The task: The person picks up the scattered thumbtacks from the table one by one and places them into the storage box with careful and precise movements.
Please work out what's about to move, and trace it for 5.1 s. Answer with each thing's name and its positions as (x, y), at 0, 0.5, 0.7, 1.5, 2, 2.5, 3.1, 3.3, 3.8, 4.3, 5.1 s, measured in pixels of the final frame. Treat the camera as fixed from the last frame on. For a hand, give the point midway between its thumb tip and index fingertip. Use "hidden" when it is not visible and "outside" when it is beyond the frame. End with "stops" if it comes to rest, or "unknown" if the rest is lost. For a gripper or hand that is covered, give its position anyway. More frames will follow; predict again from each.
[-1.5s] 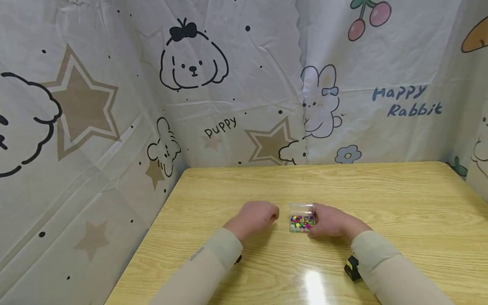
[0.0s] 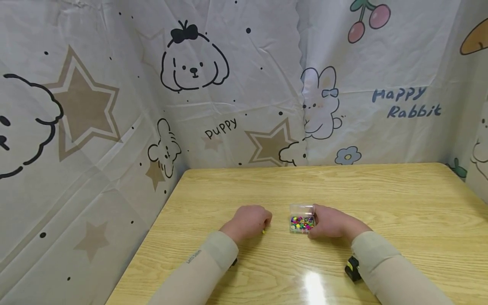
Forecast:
left hand: (259, 221) (273, 222) (278, 221) (287, 222) (285, 225) (267, 218) (250, 222) (250, 224) (254, 221) (270, 221) (288, 220)

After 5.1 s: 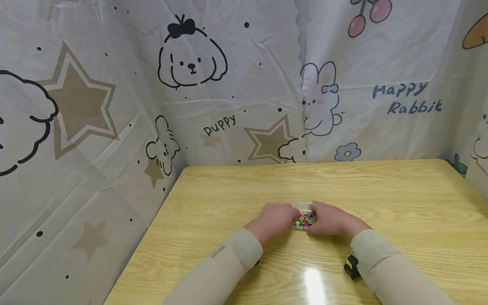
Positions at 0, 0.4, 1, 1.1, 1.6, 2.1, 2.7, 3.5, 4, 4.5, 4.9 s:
left hand: (287, 217) (283, 220) (261, 216) (259, 218) (255, 221) (256, 220) (271, 222) (286, 220) (285, 221) (280, 220) (264, 220)

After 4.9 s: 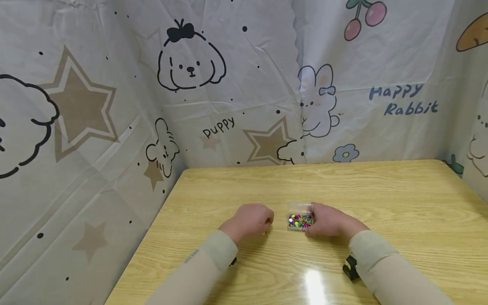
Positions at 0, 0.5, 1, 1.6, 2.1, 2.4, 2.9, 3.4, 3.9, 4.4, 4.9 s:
left hand: (263, 221) (257, 227) (256, 229) (258, 226) (266, 221) (272, 220) (280, 218) (281, 219) (283, 220) (283, 222) (278, 223)

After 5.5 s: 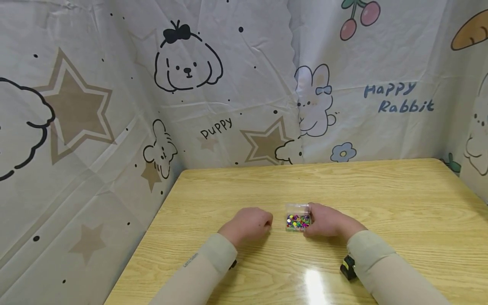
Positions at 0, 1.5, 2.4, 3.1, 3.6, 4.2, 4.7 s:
left hand: (262, 223) (260, 224) (273, 220) (282, 221) unknown

